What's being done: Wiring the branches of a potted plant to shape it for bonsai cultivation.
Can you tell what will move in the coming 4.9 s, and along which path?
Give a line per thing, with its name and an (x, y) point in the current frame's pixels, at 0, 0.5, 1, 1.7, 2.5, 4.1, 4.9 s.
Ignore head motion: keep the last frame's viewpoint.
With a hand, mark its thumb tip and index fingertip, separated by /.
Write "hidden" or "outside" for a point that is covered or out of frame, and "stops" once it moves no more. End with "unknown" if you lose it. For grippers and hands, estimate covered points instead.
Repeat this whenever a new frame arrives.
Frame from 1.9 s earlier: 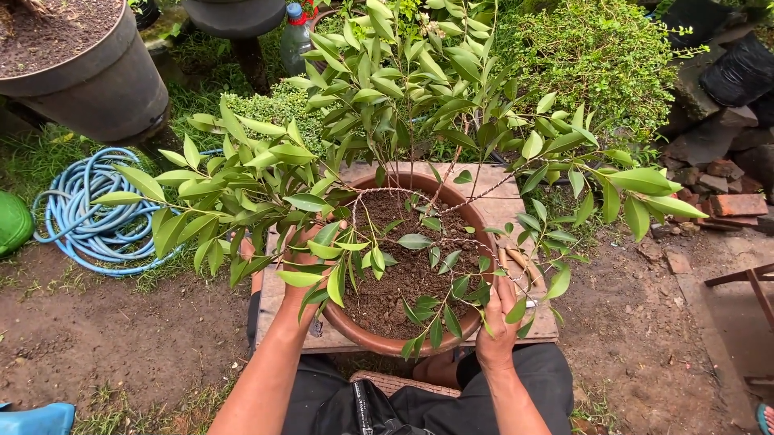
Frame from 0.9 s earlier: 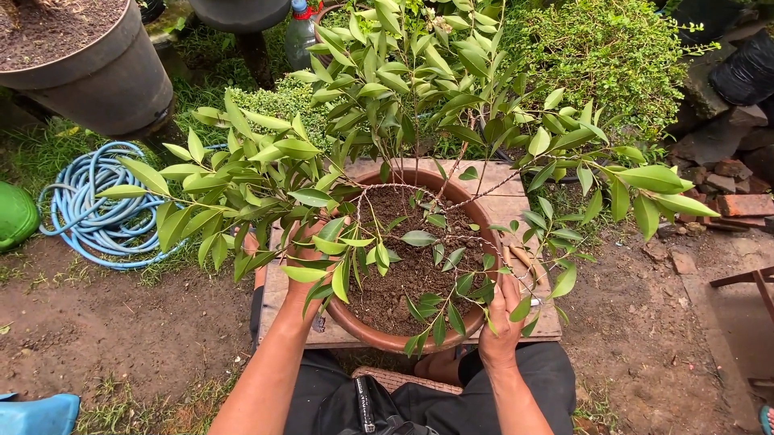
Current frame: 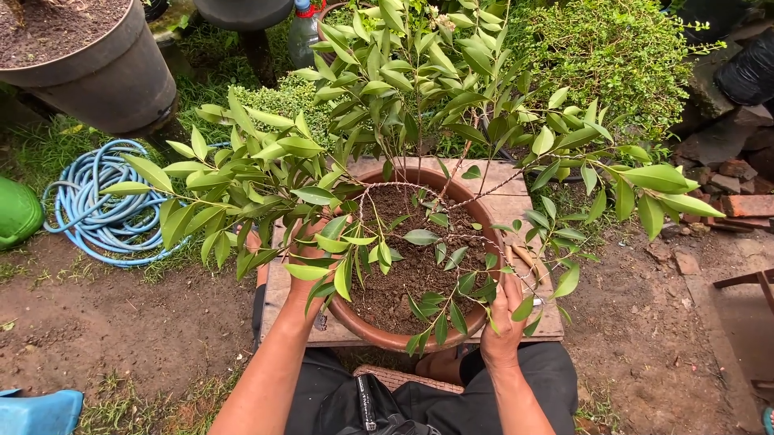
thin silver bonsai wire: hidden hidden hidden hidden (590, 318) hidden (511, 357)
left hand: (321, 225)/(338, 213) (295, 221)/(330, 210) (306, 221)/(329, 210) (329, 237)/(325, 208) (432, 306)/(423, 262) (530, 388)/(540, 372) (502, 377)/(509, 364)
right hand: (500, 292)/(508, 274) (500, 292)/(507, 275) (506, 280)/(493, 252) (518, 269)/(520, 256) (573, 322)/(579, 322) unknown

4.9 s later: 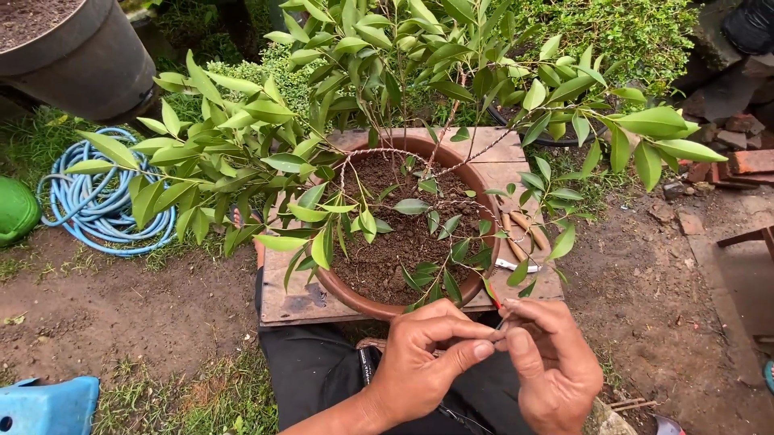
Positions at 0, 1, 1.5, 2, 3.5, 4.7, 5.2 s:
thin silver bonsai wire: (501, 324) (520, 347) (518, 349) (528, 351) (526, 330) (516, 248) (523, 246)
left hand: (491, 345)/(498, 331) (506, 355)/(512, 347) (506, 353)/(509, 351) (515, 361)/(519, 359) (423, 323)/(420, 271) (307, 203)/(311, 186) (302, 198)/(315, 192)
right hand: (516, 331)/(513, 308) (536, 328)/(537, 313) (526, 348)/(528, 335) (536, 350)/(542, 343) (556, 279)/(554, 275) (491, 227)/(496, 219) (494, 227)/(508, 221)

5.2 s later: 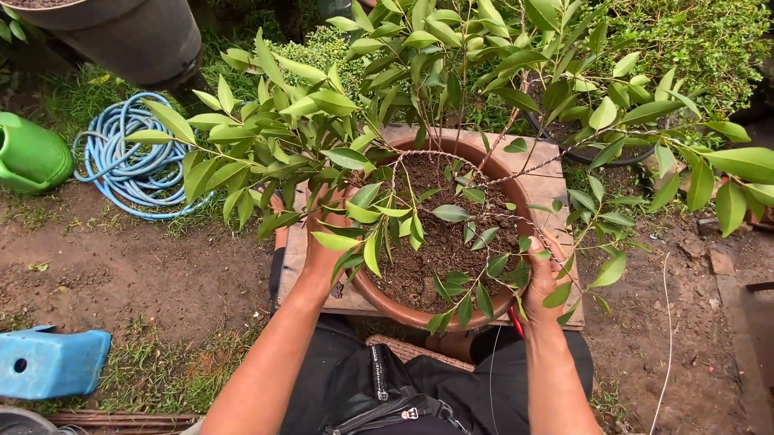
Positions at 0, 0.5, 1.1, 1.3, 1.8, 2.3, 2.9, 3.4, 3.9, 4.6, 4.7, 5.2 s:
left hand: (338, 191)/(351, 186) (409, 124)/(409, 119) (428, 122)/(417, 104) (424, 122)/(411, 101) (423, 125)/(417, 107) (420, 130)/(419, 108) (421, 124)/(424, 118) (426, 126)/(423, 118) (425, 119)/(426, 108) (425, 124)/(410, 102) (419, 117)/(408, 103) (410, 101)/(405, 104)

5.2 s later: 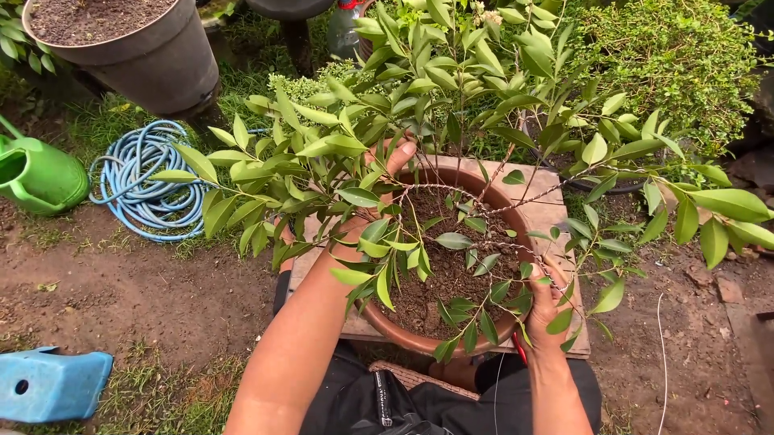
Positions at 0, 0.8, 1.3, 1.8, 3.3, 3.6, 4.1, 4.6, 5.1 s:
left hand: (413, 134)/(408, 136) (412, 139)/(410, 136) (407, 142)/(412, 134) (407, 161)/(412, 140) (418, 165)/(404, 152) (402, 190)/(390, 177) (417, 157)/(404, 145) (428, 150)/(423, 143) (415, 161)/(398, 145)

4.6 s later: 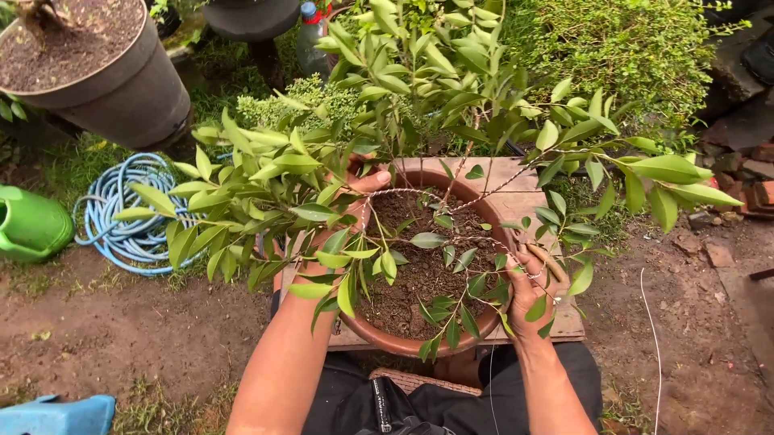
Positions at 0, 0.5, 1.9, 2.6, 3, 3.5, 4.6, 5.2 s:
left hand: (392, 155)/(388, 149) (384, 167)/(367, 154) (387, 165)/(375, 152) (378, 157)/(365, 144) (383, 159)/(368, 145) (384, 160)/(370, 145) (385, 164)/(378, 150) (372, 163)/(367, 148)

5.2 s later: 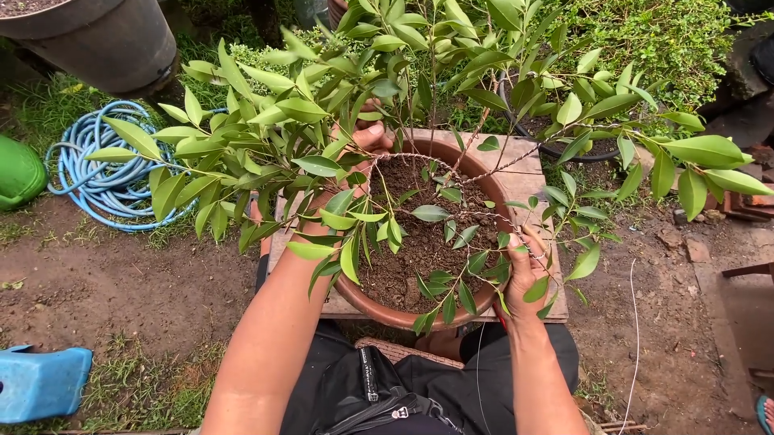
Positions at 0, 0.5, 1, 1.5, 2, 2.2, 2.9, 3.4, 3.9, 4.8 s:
left hand: (380, 125)/(376, 108) (363, 116)/(354, 97) (357, 116)/(351, 98) (355, 118)/(352, 100) (355, 119)/(351, 100) (357, 118)/(355, 100) (354, 114)/(352, 96) (341, 119)/(357, 102) (364, 158)/(361, 100) (356, 236)/(360, 226)

